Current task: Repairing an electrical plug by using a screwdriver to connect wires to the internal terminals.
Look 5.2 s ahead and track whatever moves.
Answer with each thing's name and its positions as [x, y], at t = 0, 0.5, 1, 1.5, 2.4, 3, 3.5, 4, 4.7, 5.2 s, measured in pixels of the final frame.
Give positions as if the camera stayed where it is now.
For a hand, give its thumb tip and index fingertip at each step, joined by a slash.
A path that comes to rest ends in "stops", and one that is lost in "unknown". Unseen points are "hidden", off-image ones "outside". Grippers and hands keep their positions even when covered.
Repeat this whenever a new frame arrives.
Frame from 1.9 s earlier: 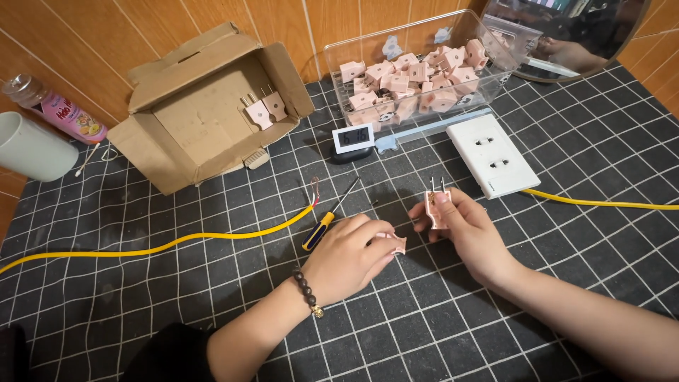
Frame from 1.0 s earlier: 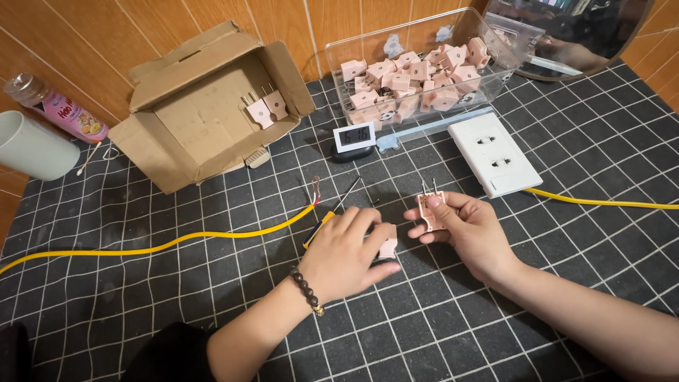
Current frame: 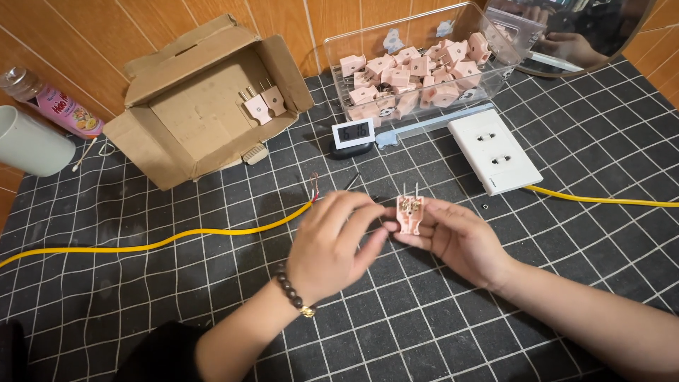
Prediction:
pink plug body with metal prongs: [410, 214] [411, 213] [414, 212] [415, 210] [408, 237] [463, 213] [432, 226] [419, 219] [404, 226] [405, 227]
pink plug cover: [382, 239] [372, 248] [364, 257] [368, 244] [402, 233] [467, 217] [436, 229] [420, 223] [401, 228] [402, 230]
left hand: [385, 228]/[385, 213] [330, 258]/[343, 235] [366, 240]/[377, 243] [371, 261]/[373, 229] [412, 263]/[405, 230] [389, 241]/[390, 212] [382, 239]/[386, 230] [379, 236]/[378, 231] [400, 242]/[403, 239] [394, 237]/[394, 234]
right hand: [428, 203]/[393, 201] [431, 204]/[396, 203] [434, 203]/[398, 200] [439, 200]/[399, 198] [401, 245]/[385, 225] [467, 224]/[480, 234] [437, 239]/[445, 228] [418, 226]/[409, 217] [401, 250]/[390, 225] [401, 253]/[392, 225]

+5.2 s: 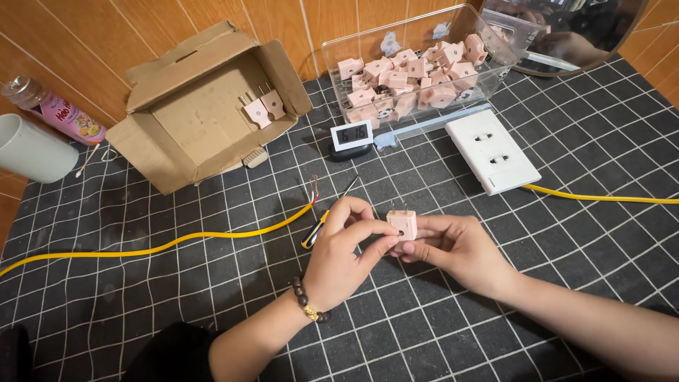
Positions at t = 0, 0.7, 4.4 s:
pink plug body with metal prongs: [404, 225] [385, 218] [415, 222]
pink plug cover: [401, 228] [382, 220] [417, 225]
left hand: [393, 236]/[393, 232] [385, 222]/[381, 210] [443, 364]/[471, 347]
right hand: [401, 251]/[392, 224] [409, 246]/[395, 215] [417, 238]/[405, 217]

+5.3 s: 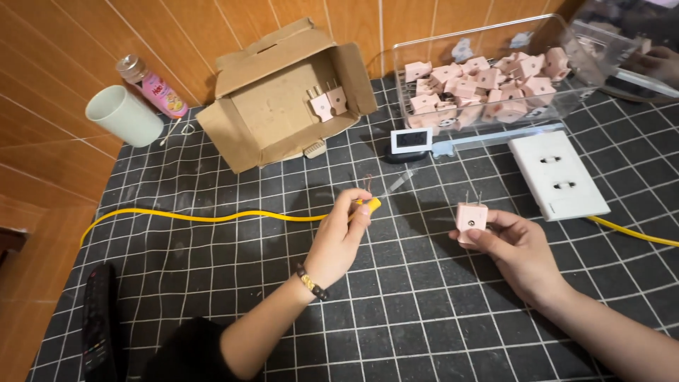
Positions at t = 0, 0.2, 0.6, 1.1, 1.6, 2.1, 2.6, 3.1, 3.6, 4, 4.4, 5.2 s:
pink plug body with metal prongs: [471, 222] [470, 218] [470, 219] [468, 221] [465, 225] [463, 224] [463, 224] [462, 225] [462, 226] stops
pink plug cover: [471, 224] [470, 220] [470, 223] [467, 224] [464, 228] [456, 226] [456, 226] [455, 227] [455, 228] [455, 228] [456, 228] [451, 233]
yellow and blue screwdriver: [371, 205] [379, 212] [394, 236] [397, 256] [400, 262] [399, 254] [397, 252] [400, 253] [393, 249] [394, 250] [400, 252] [398, 255]
small dark screw: [471, 223] [470, 220] [470, 223] [467, 225] [463, 229] [455, 229] [454, 230] [454, 230] [455, 231] [454, 231] [456, 230] [451, 237]
left hand: [368, 211]/[370, 199] [379, 224]/[381, 201] [387, 248]/[399, 241] [398, 269]/[400, 247] [400, 270]/[403, 254] [408, 265]/[408, 249] [401, 263]/[400, 243] [407, 263]/[407, 248] [397, 261]/[391, 234] [397, 262]/[395, 241] [400, 260]/[402, 249] [405, 267]/[405, 253]
right hand: [471, 235]/[464, 217] [468, 231]/[465, 217] [470, 233]/[467, 222] [467, 240]/[467, 226] [464, 244]/[466, 230] [459, 244]/[464, 232] [459, 244]/[464, 231] [460, 245]/[466, 236] stops

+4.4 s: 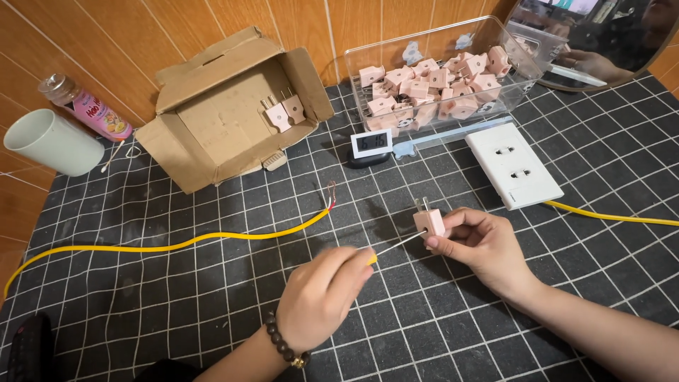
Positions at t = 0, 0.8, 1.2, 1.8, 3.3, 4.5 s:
pink plug body with metal prongs: [431, 224] [427, 228] [430, 226] [443, 212] [440, 223] [428, 241]
pink plug cover: [425, 227] [421, 232] [423, 230] [443, 217] [432, 226] [422, 245]
yellow and blue screwdriver: [371, 259] [369, 263] [372, 264] [369, 263] [369, 262] [375, 274]
small dark screw: [425, 229] [421, 236] [423, 234] [442, 218] hidden hidden
left hand: [371, 267]/[371, 256] [377, 274]/[375, 259] [374, 271]/[376, 269] [359, 275]/[368, 254] [371, 268]/[381, 247] [377, 286]/[376, 274]
right hand: [432, 244]/[437, 233] [431, 247]/[433, 237] [432, 246]/[435, 236] [442, 236]/[444, 217] [438, 245]/[448, 227] [427, 260]/[432, 250]

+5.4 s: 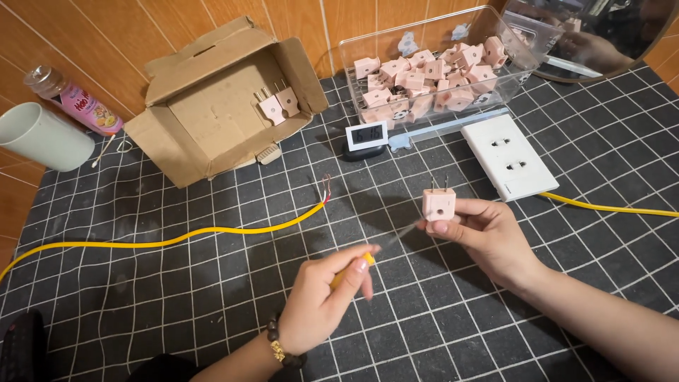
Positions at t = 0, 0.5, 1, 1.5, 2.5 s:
pink plug body with metal prongs: [439, 206] [436, 208] [436, 217] [434, 215] [402, 278]
pink plug cover: [439, 210] [435, 212] [429, 220] [429, 219] [403, 285]
yellow and blue screwdriver: [367, 259] [373, 265] [372, 269] [375, 261] [318, 261]
small dark screw: [439, 211] [434, 214] [428, 223] [426, 223] hidden
left hand: [365, 264]/[381, 246] [363, 260]/[391, 273] [367, 261]/[390, 277] [371, 266]/[379, 258] [393, 290]/[387, 270]
right hand: [436, 231]/[428, 207] [432, 232]/[424, 208] [431, 241]/[433, 221] [430, 235]/[428, 218] [407, 295]/[399, 271]

